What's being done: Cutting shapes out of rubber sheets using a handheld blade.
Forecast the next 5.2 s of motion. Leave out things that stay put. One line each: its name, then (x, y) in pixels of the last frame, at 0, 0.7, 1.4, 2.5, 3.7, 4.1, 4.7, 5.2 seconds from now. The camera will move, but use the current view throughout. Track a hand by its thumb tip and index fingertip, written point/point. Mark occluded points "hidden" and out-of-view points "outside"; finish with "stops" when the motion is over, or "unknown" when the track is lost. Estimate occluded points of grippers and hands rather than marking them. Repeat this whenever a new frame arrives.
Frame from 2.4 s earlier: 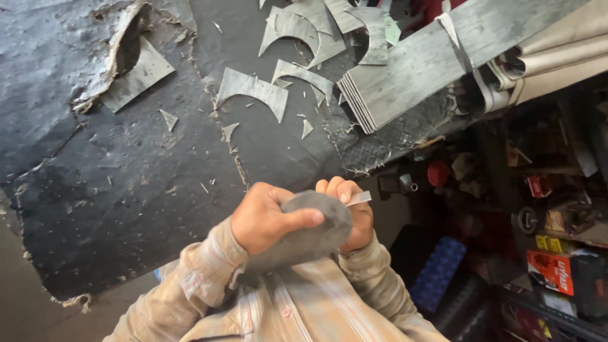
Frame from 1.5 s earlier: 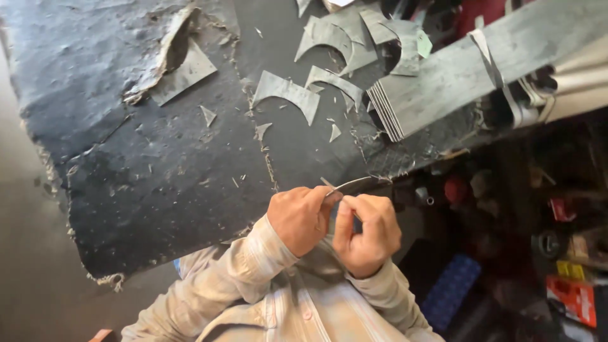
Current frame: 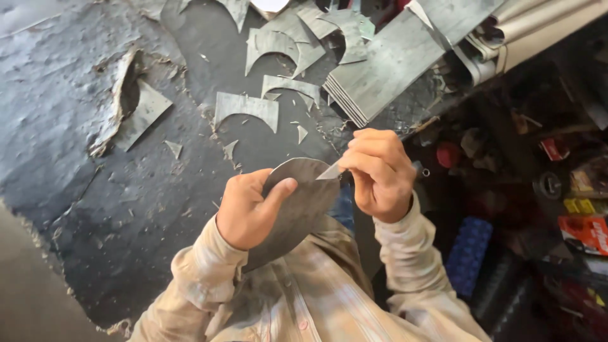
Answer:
long grey rubber strip: (293, 214) (262, 216) (278, 207) (398, 120) (443, 205) (365, 185) (220, 198) (55, 212)
blade with yellow taped handle: (334, 171) (343, 187) (340, 193) hidden hidden hidden hidden (286, 130)
left hand: (291, 180)/(288, 185) (253, 164)/(265, 152) (268, 178)/(264, 153) (260, 255)/(255, 244) (308, 198)/(306, 211) (324, 188)/(327, 168) (135, 76)/(126, 40) (203, 156)/(191, 128)
right hand: (350, 149)/(354, 150) (358, 178)/(361, 173) (350, 193)/(345, 188) unknown

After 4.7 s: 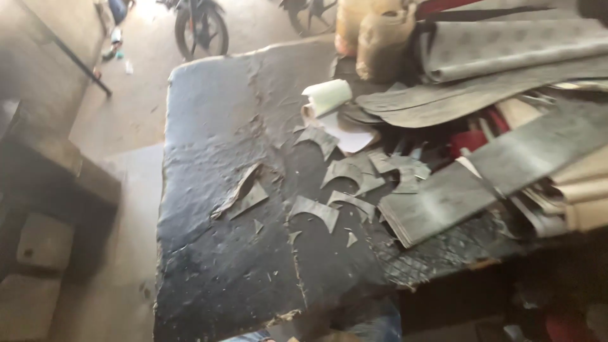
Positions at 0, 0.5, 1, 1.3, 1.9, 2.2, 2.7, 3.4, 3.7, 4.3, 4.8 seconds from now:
long grey rubber strip: (256, 275) (168, 249) (159, 260) (161, 276) (163, 271) (165, 269) (172, 262) (177, 261) (179, 264) (191, 272) (235, 322)
blade with yellow taped handle: hidden (318, 243) (277, 230) (279, 238) (278, 238) (281, 239) (291, 244) (295, 252) (296, 257) (315, 256) (291, 253)
left hand: (242, 193)/(245, 177) (258, 244)/(259, 224) (256, 283)/(261, 235) (258, 297)/(264, 242) (258, 293)/(265, 240) (260, 291)/(265, 239) (260, 290)/(268, 240) (266, 294)/(270, 244) (266, 298)/(269, 247) (270, 293)/(262, 237) (263, 294)/(237, 255)
right hand: (514, 323)/(514, 313) (329, 245)/(324, 232) (290, 237)/(276, 224) (296, 242)/(277, 230) (293, 241)/(278, 231) (297, 245)/(280, 234) (307, 252)/(289, 238) (303, 270)/(293, 246) (301, 275)/(294, 252) (315, 262)/(317, 258) (294, 261)/(293, 247)

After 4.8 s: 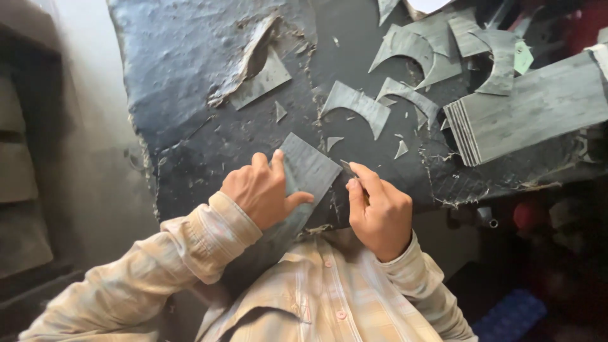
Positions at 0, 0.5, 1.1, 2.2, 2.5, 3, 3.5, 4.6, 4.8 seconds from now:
long grey rubber strip: (280, 228) (286, 226) (285, 220) (288, 207) (288, 202) (292, 205) stops
blade with yellow taped handle: (351, 170) (332, 162) (328, 159) (331, 163) (334, 169) (335, 160) (331, 151) (333, 161) (334, 167)
left hand: (310, 203)/(275, 153) (308, 200)/(265, 169) (305, 201)/(308, 164) (306, 193)/(308, 157) stops
right hand: (354, 180)/(355, 163) (338, 173)/(337, 160) (336, 173)/(330, 158) (339, 187)/(331, 163) (335, 189)/(333, 169) (344, 170)/(343, 155) (336, 164)/(334, 149) (340, 183)/(335, 159) (339, 186)/(336, 164)

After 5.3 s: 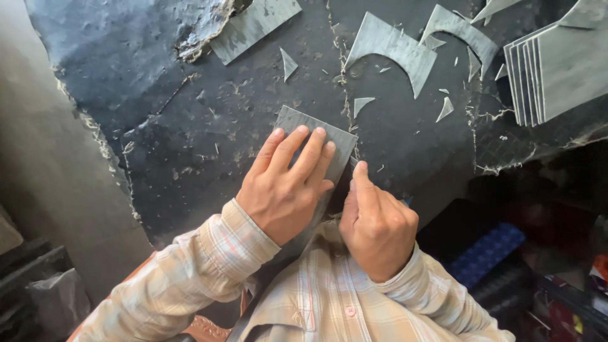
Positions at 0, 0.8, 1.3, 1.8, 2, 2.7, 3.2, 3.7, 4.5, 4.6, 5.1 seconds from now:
long grey rubber strip: (309, 209) (312, 203) (311, 197) (310, 197) (311, 198) (310, 196) (312, 189) (312, 192) (299, 218) (294, 220) (292, 222)
blade with yellow taped handle: (355, 161) (360, 141) (357, 139) (355, 137) (354, 136) (358, 132) (364, 140) (361, 149) (433, 32) stops
left hand: (327, 186)/(328, 142) (329, 190)/(328, 144) (329, 188)/(326, 142) (328, 189)/(326, 143) (328, 189)/(327, 143) (328, 191)/(325, 144) (327, 185)/(323, 140) (328, 184)/(324, 136) (323, 168)/(276, 116) (320, 164)/(282, 120) (318, 170)/(327, 160)
right hand: (357, 183)/(361, 161) (365, 158)/(362, 139) (366, 155)/(356, 132) (362, 154)/(353, 131) (362, 152)/(353, 130) (359, 149)/(351, 127) (365, 158)/(355, 137) (360, 170)/(359, 148) (395, 147)/(408, 134) (365, 166)/(375, 153) (342, 172)/(367, 146)

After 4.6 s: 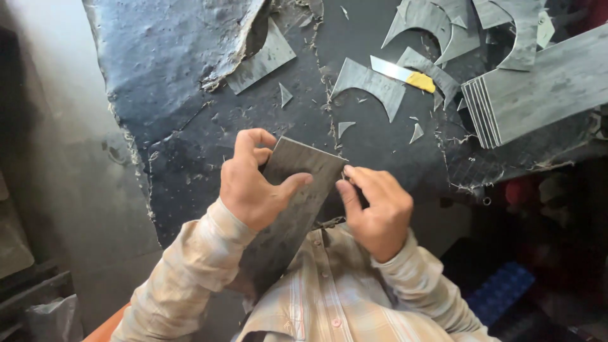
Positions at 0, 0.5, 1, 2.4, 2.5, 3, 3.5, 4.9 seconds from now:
long grey rubber strip: (285, 226) (284, 228) (288, 221) (279, 249) (278, 253) (273, 250) (273, 250) (280, 249)
left hand: (309, 179)/(278, 142) (307, 183)/(315, 176) (311, 182)/(318, 174) (321, 199)/(326, 195) (323, 200)/(328, 195) (320, 196)/(330, 187) (319, 192)/(324, 182) (317, 201)/(320, 188)
right hand: (346, 180)/(353, 168) (327, 186)/(347, 163) (350, 180)/(343, 170) (347, 227)/(349, 225) (352, 229)/(349, 227) (357, 204)/(351, 203) (357, 198)/(346, 197) (355, 215)/(361, 196)

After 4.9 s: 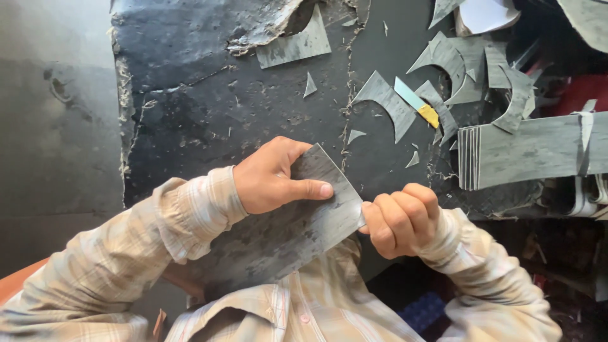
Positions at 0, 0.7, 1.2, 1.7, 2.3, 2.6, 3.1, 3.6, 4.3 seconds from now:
long grey rubber strip: (275, 233) (261, 218) (270, 217) (271, 217) (276, 239) (271, 235) (285, 236) (306, 245) (312, 244)
blade with yellow taped handle: (416, 103) (416, 103) (428, 107) (377, 174) (348, 158) (384, 157) (371, 161) (357, 191) (363, 185)
left hand: (328, 194)/(330, 182) (308, 159)/(306, 152) (321, 163)/(319, 157) (329, 168)/(328, 162) (340, 195)/(338, 186) (338, 194)/(335, 185) (324, 193)/(298, 195) (328, 207)/(302, 215) (332, 212)/(308, 217)
right hand: (360, 217)/(370, 200) (314, 278)/(327, 280) (447, 133)/(461, 116) (384, 167)/(393, 173) (346, 169)/(354, 163) (378, 163)/(373, 163) (379, 169)/(387, 170) (376, 210)/(375, 192) (381, 202)/(385, 183)

